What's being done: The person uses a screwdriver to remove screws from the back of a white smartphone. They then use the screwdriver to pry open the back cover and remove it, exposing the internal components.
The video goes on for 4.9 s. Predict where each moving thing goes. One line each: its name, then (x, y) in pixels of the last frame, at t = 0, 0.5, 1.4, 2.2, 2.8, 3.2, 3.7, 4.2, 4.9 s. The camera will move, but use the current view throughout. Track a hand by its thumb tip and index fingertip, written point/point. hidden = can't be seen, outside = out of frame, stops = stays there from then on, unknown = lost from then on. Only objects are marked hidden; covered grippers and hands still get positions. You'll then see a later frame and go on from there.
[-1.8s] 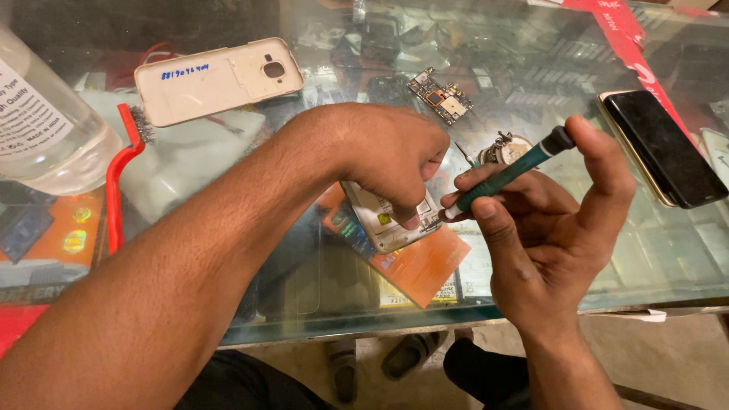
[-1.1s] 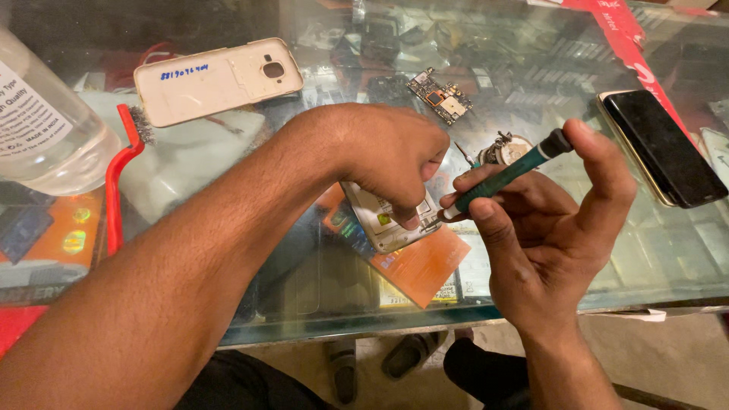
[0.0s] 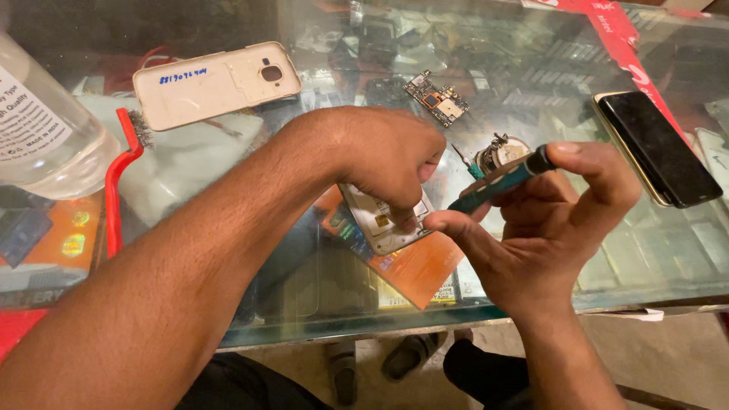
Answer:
teal precision screwdriver with white collar: (494, 186) (487, 191) (491, 192) (488, 197) (494, 202) (492, 200) (475, 186) (648, 278) (678, 306)
white smartphone with exposed battery: (377, 210) (378, 209) (377, 208) (376, 208) (377, 209) (376, 208) (376, 209) (389, 231) (387, 238)
left hand: (397, 228)/(411, 177) (403, 234)/(406, 181) (399, 231)/(410, 177) (395, 228)/(411, 176) (402, 233)/(411, 174) (404, 232)/(414, 176) (397, 229)/(409, 177) (415, 282)/(438, 226) outside
right hand: (435, 215)/(551, 155) (450, 223)/(542, 155) (453, 226)/(545, 161) (459, 218)/(536, 171) (451, 232)/(543, 180) (442, 234)/(539, 174) (430, 209)/(527, 151) (584, 231)/(630, 239) (615, 261)/(643, 271)

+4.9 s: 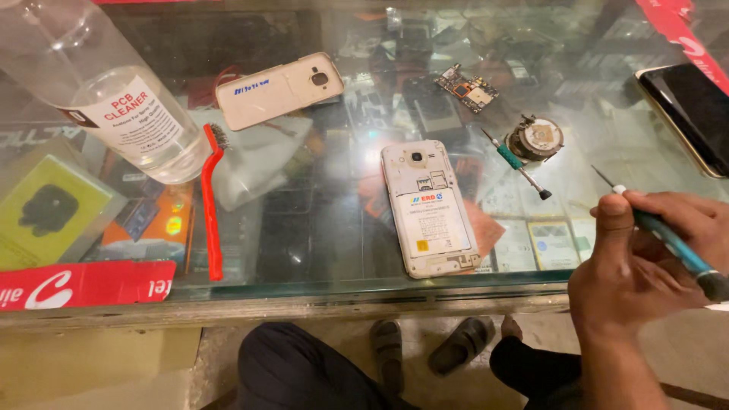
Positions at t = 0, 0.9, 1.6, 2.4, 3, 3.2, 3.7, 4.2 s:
teal precision screwdriver with white collar: (663, 233) (610, 212) (605, 161) (573, 159) (530, 190) (526, 193) (508, 192) (508, 194)
left hand: (431, 351)/(421, 306) (470, 23)/(451, 27) (428, 14)/(390, 44) (429, 26)/(391, 49) (426, 27)/(390, 49) (425, 30)/(391, 51) stops
right hand: (606, 199)/(634, 207) (605, 199)/(610, 189) (589, 155)/(609, 148) (564, 149)/(575, 148) (530, 185)/(537, 184) (519, 186)/(527, 185) (502, 187)/(509, 189) (503, 190)/(509, 190)

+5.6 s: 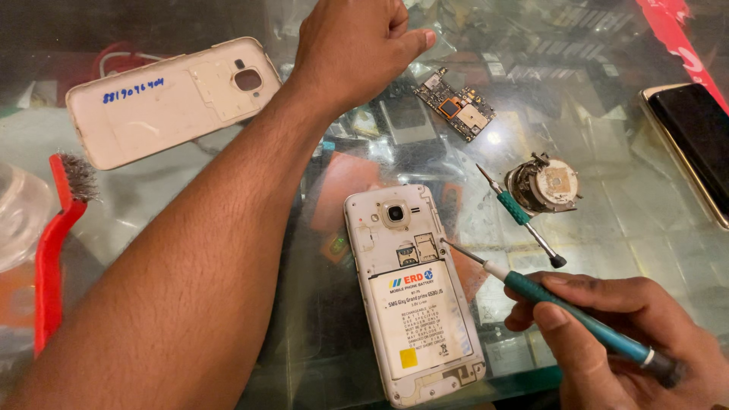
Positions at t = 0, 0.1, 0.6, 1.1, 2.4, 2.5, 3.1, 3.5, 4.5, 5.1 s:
teal precision screwdriver with white collar: (558, 307) (558, 307) (560, 307) (556, 310) (613, 178) (600, 145) (552, 181) (549, 186) (543, 204) (538, 204)
left hand: (430, 40)/(380, 63) (431, 40)/(381, 63) (430, 40)/(381, 61) (430, 41)/(381, 62) (431, 51)/(373, 62) (436, 74)/(381, 70) (397, 202)/(401, 132) (395, 205)/(398, 133) (394, 203)/(390, 138) (398, 207)/(393, 140)
right hand: (554, 303)/(557, 296) (556, 304)/(559, 297) (555, 302)/(559, 295) (552, 303)/(557, 299) (584, 164)/(591, 140) (558, 154)/(599, 109) (516, 207)/(654, 118) (508, 205)/(648, 127) (466, 251)/(623, 149) (476, 244)/(626, 143)

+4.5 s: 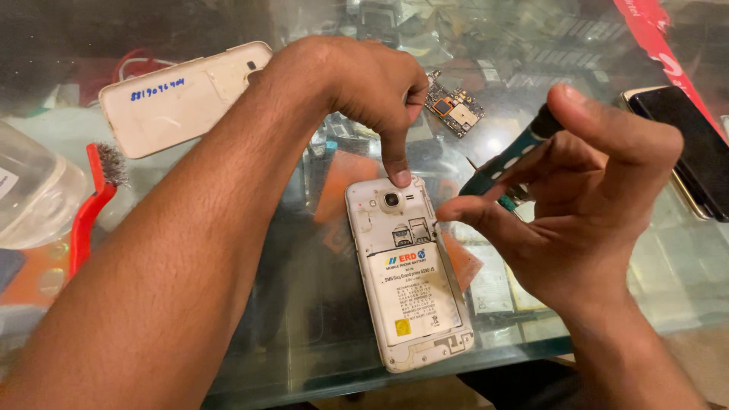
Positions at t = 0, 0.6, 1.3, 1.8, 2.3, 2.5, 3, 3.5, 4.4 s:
teal precision screwdriver with white collar: (503, 164) (502, 167) (505, 167) (494, 186) (507, 177) (492, 186) (622, 199) (682, 262) (679, 237)
left hand: (388, 183)/(386, 127) (392, 187)/(388, 128) (391, 185)/(385, 126) (392, 185)/(385, 126) (393, 183)/(385, 126) (393, 186)/(385, 129) (391, 185)/(385, 125) (385, 187)/(401, 120) (401, 189)/(407, 120)
right hand: (446, 213)/(556, 112) (455, 208)/(564, 111) (450, 216)/(570, 117) (450, 219)/(540, 136) (461, 219)/(577, 128) (467, 209)/(541, 134) (551, 193)/(678, 113) (671, 266)/(672, 246) (663, 224)/(672, 222)

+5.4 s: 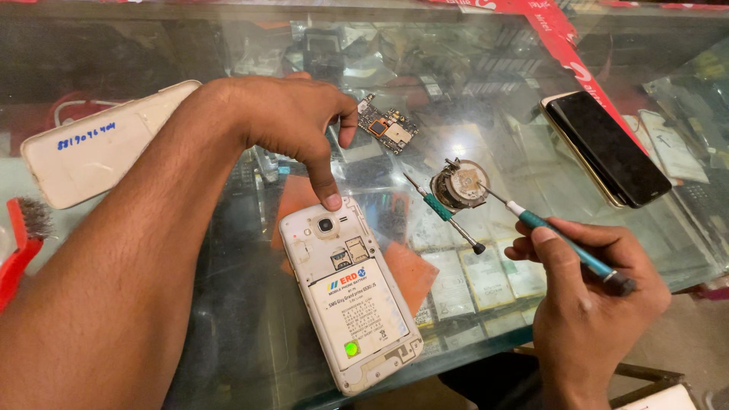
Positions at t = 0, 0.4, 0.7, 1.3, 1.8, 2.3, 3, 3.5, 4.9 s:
teal precision screwdriver with white collar: (556, 237) (552, 231) (552, 230) (562, 225) (565, 223) (558, 228) (555, 230) (563, 236) (562, 232)
left hand: (332, 211)/(332, 148) (332, 210)/(333, 149) (332, 210)/(332, 148) (331, 211)/(331, 148) (332, 197)/(339, 147) (466, 209)/(471, 189) (460, 216)/(462, 199) (458, 203)/(463, 192) (464, 196)/(477, 181)
right hand: (549, 228)/(551, 225) (546, 222)/(547, 219) (550, 220)/(547, 219) (560, 216)/(554, 215) (572, 215)/(560, 219) (566, 225)/(557, 218) (561, 231)/(553, 225) (575, 234)/(565, 232) (569, 234)/(563, 229)

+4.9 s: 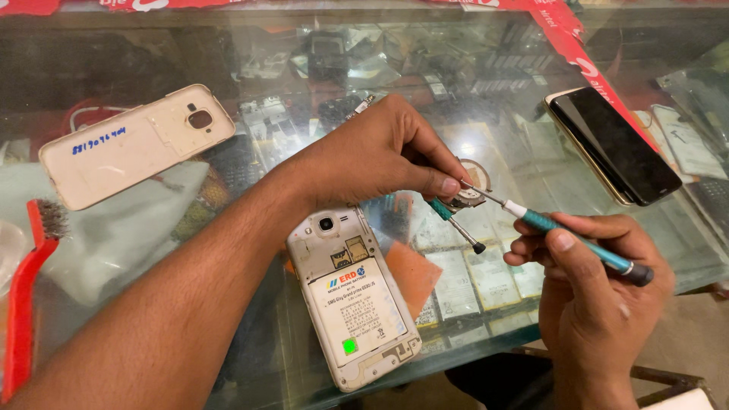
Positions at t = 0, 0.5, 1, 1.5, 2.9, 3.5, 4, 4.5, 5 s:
teal precision screwdriver with white collar: (556, 230) (557, 233) (556, 233) (558, 232) (561, 231) (467, 233) (332, 196) (324, 195) (331, 193)
left hand: (456, 194)/(470, 179) (455, 180)/(470, 164) (455, 189)/(463, 178) (454, 192)/(462, 180) (389, 171)/(391, 158) (318, 210)/(320, 188) (315, 212)/(323, 190) (315, 204)/(339, 181) (316, 207)/(339, 185)
right hand: (563, 232)/(557, 227) (568, 233)/(559, 229) (564, 233)/(557, 230) (565, 233)/(559, 230) (568, 242)/(565, 241) (466, 237)/(467, 220) (302, 217)/(300, 208) (299, 218)/(297, 210) (313, 215)/(311, 207)

